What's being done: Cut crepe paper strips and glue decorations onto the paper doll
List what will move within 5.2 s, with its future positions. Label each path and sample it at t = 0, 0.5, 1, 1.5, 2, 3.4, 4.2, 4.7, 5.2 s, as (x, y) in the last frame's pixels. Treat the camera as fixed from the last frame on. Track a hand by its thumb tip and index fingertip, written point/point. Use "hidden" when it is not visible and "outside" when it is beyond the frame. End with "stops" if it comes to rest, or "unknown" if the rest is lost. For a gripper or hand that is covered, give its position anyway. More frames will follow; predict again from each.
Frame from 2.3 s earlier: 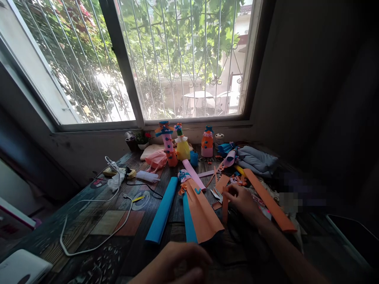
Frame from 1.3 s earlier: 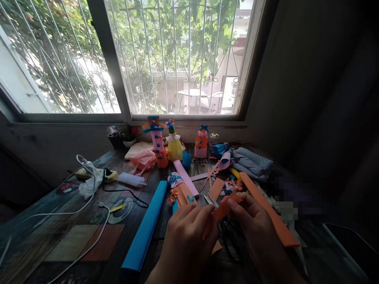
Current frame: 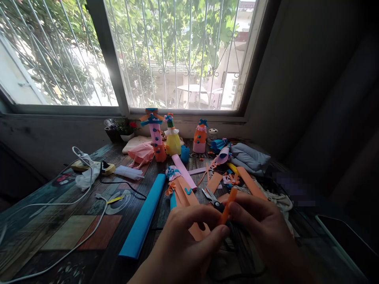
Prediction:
narrow orange crepe paper strip: (224, 219) (223, 220) (226, 221) (226, 218) (224, 219) (210, 221) stops
left hand: (225, 230)/(225, 225) (225, 228)/(231, 232) (223, 228)/(230, 244) (224, 224)/(220, 236) (223, 225)/(220, 235) (217, 211)/(214, 221) (217, 211)/(215, 221) stops
right hand: (227, 206)/(223, 206) (225, 208)/(222, 214) (231, 203)/(230, 208) (234, 199)/(232, 201) (231, 197)/(228, 199) (216, 218)/(211, 223) (207, 224)/(203, 229) (209, 219)/(200, 222) (210, 219)/(211, 236)

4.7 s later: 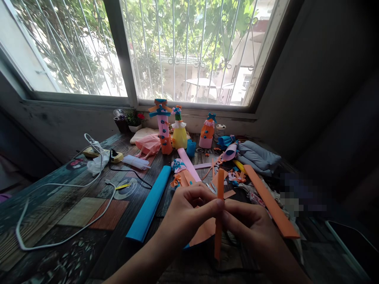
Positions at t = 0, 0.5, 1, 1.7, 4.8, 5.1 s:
narrow orange crepe paper strip: (219, 215) (220, 216) (221, 216) (216, 209) (209, 218) (204, 224)
left hand: (226, 202)/(223, 212) (226, 201)/(223, 212) (228, 202)/(225, 211) (222, 195)/(218, 203) unknown
right hand: (217, 211)/(206, 214) (217, 212)/(217, 228) (219, 212)/(220, 225) (215, 208)/(217, 227) (221, 264)/(227, 282) (213, 255)/(217, 269)

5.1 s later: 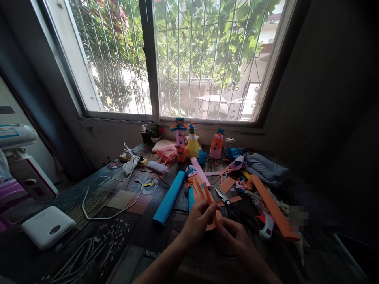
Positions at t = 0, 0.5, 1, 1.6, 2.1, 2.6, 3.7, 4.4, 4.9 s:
narrow orange crepe paper strip: (211, 207) (208, 226) (220, 253) (212, 254) (225, 233) stops
left hand: (218, 203)/(220, 211) (210, 213)/(215, 223) (226, 241)/(225, 256) (220, 250)/(221, 264) (223, 239)/(224, 253) (221, 240)/(223, 252) (219, 231)/(217, 247) (223, 239)/(222, 248) (225, 241)/(224, 251)
right hand: (217, 223)/(220, 239) (224, 231)/(222, 229) (222, 233)/(222, 240) (229, 246)/(220, 243) (223, 236)/(223, 243) (219, 237)/(219, 239) (222, 234)/(221, 229) (223, 232)/(221, 229) (223, 230)/(222, 236)

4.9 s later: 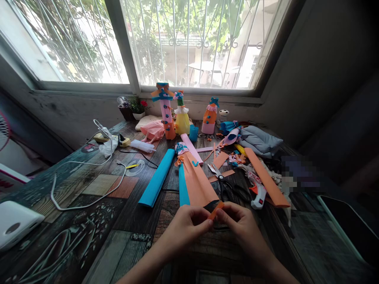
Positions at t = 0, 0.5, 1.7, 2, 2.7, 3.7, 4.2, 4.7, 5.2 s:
narrow orange crepe paper strip: (215, 212) (215, 212) (206, 239) (205, 242) (208, 241) (212, 233) (212, 229) (215, 221) (221, 213)
right hand: (215, 211)/(213, 215) (214, 211)/(214, 220) (216, 212)/(216, 219) (215, 212)/(215, 218) (215, 213)/(215, 222) (217, 210)/(217, 218) (217, 210)/(220, 221) (224, 204)/(228, 216) (230, 201)/(234, 213)

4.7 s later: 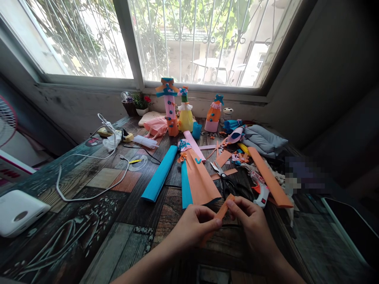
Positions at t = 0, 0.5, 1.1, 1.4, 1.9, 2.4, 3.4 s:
narrow orange crepe paper strip: (218, 218) (224, 210) (229, 206) (231, 204) (240, 197) (215, 231) (221, 248)
left hand: (226, 222)/(222, 228) (225, 219)/(223, 231) (223, 216)/(223, 230) (223, 215)/(222, 230) (219, 215)/(219, 230) (226, 217)/(227, 223) (224, 216)/(224, 216)
right hand: (227, 202)/(230, 214) (233, 199)/(237, 211) (238, 195)/(238, 202) (241, 195)/(240, 199) (257, 186)/(258, 192) (223, 209)/(229, 222) (219, 218)/(225, 228)

